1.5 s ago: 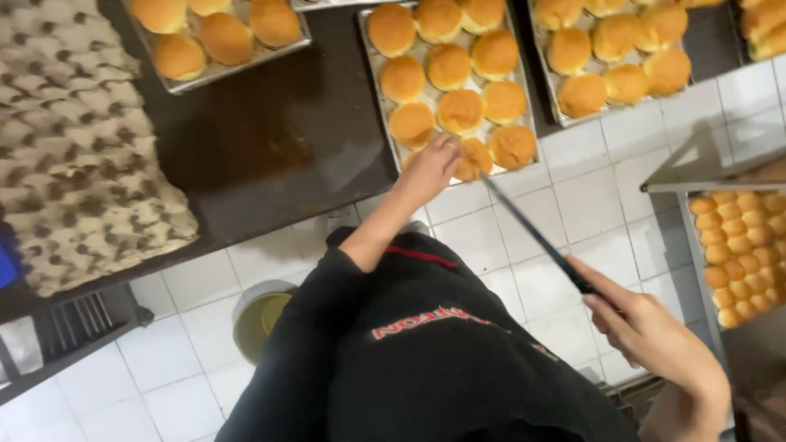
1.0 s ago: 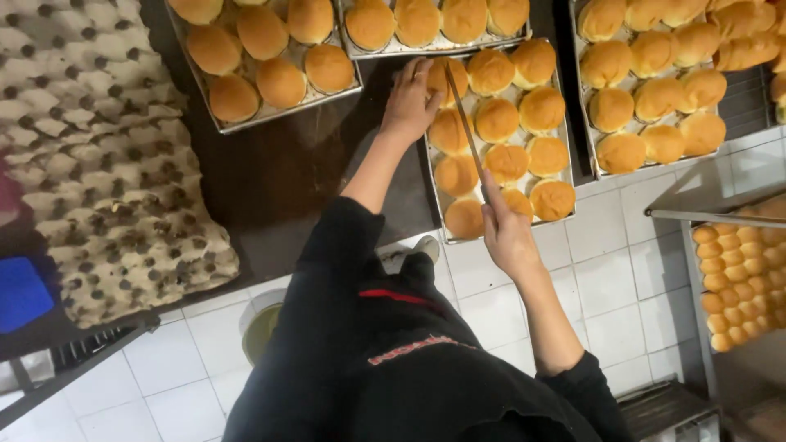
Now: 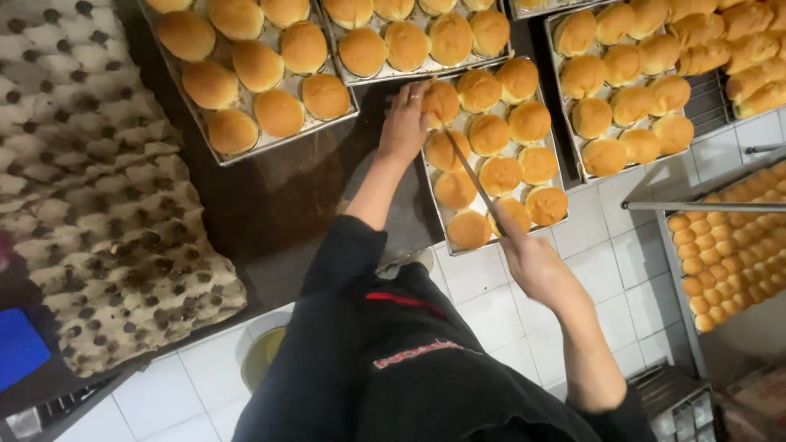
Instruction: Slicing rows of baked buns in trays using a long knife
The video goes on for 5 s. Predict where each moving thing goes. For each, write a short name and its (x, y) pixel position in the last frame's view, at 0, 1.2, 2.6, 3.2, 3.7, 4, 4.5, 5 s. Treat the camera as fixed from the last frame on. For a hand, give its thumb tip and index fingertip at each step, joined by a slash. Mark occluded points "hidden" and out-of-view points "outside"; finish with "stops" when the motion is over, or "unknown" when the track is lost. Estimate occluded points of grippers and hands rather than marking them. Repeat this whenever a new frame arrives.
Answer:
long knife with black handle: (479, 188) (498, 264) (556, 294) (430, 233) (347, 186) (326, 165) (329, 200) (327, 229)
metal tray of twelve round buns: (248, 43) (248, 43) (248, 43) (305, 194) (304, 203) stops
left hand: (425, 117)/(429, 85) (453, 194)/(450, 185) (288, 143)/(291, 143) (317, 284)/(325, 283) (318, 138)/(305, 107) (325, 127)/(318, 106) (322, 124)/(315, 113) (334, 177)/(332, 169)
right hand: (506, 240)/(494, 197) (524, 317)/(510, 279) (589, 367)/(581, 327) (457, 288)/(448, 245) (373, 245)/(362, 205) (348, 214)/(337, 174) (358, 259)/(346, 220) (351, 281)/(338, 234)

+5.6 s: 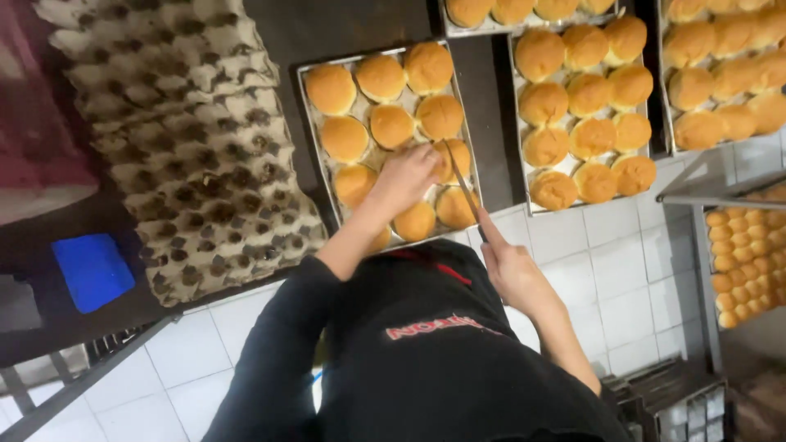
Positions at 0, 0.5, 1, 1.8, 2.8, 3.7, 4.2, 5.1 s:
long knife with black handle: (469, 199) (495, 247) (511, 274) (552, 307) (386, 127) (412, 213) (417, 229) (435, 274)
left hand: (438, 180)/(439, 160) (446, 175)/(443, 163) (455, 221)/(451, 203) (456, 211)/(451, 202) (376, 90)/(369, 61) (381, 134)/(377, 116) (388, 178)/(386, 164) (402, 220)/(402, 209)
right hand: (488, 250)/(478, 212) (527, 305)/(509, 264) (542, 330)/(521, 286) (609, 370)/(576, 320) (402, 175)/(392, 136) (439, 281)/(430, 243) (437, 282)/(428, 246) (458, 327)/(448, 286)

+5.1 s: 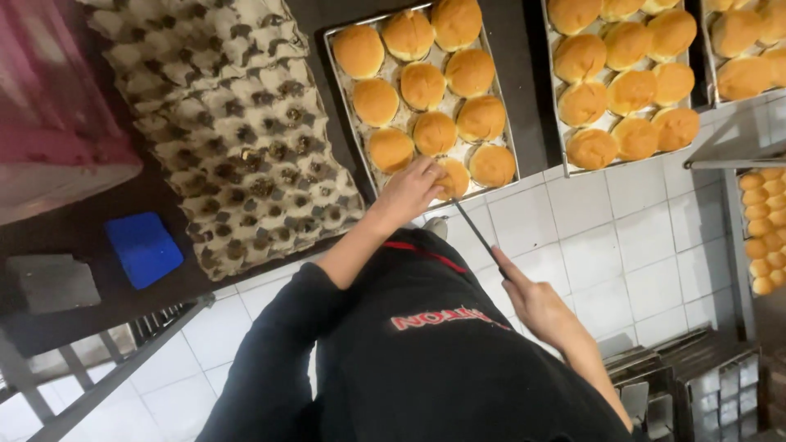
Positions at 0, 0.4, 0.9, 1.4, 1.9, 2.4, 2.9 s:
long knife with black handle: (480, 237) (451, 155) (377, 92) (379, 117) (397, 168) (406, 188) (423, 225)
left hand: (442, 186)/(442, 176) (361, 85)/(351, 54) (358, 62)/(349, 31) (359, 63)/(348, 32) (376, 122)/(370, 103) (390, 169)/(388, 148) (385, 161)/(383, 145)
right hand: (506, 287)/(495, 248) (474, 220)/(462, 170) (395, 141)/(388, 98) (402, 171)/(393, 132) (424, 227)/(413, 191) (430, 248)/(418, 209) (449, 283)/(442, 242)

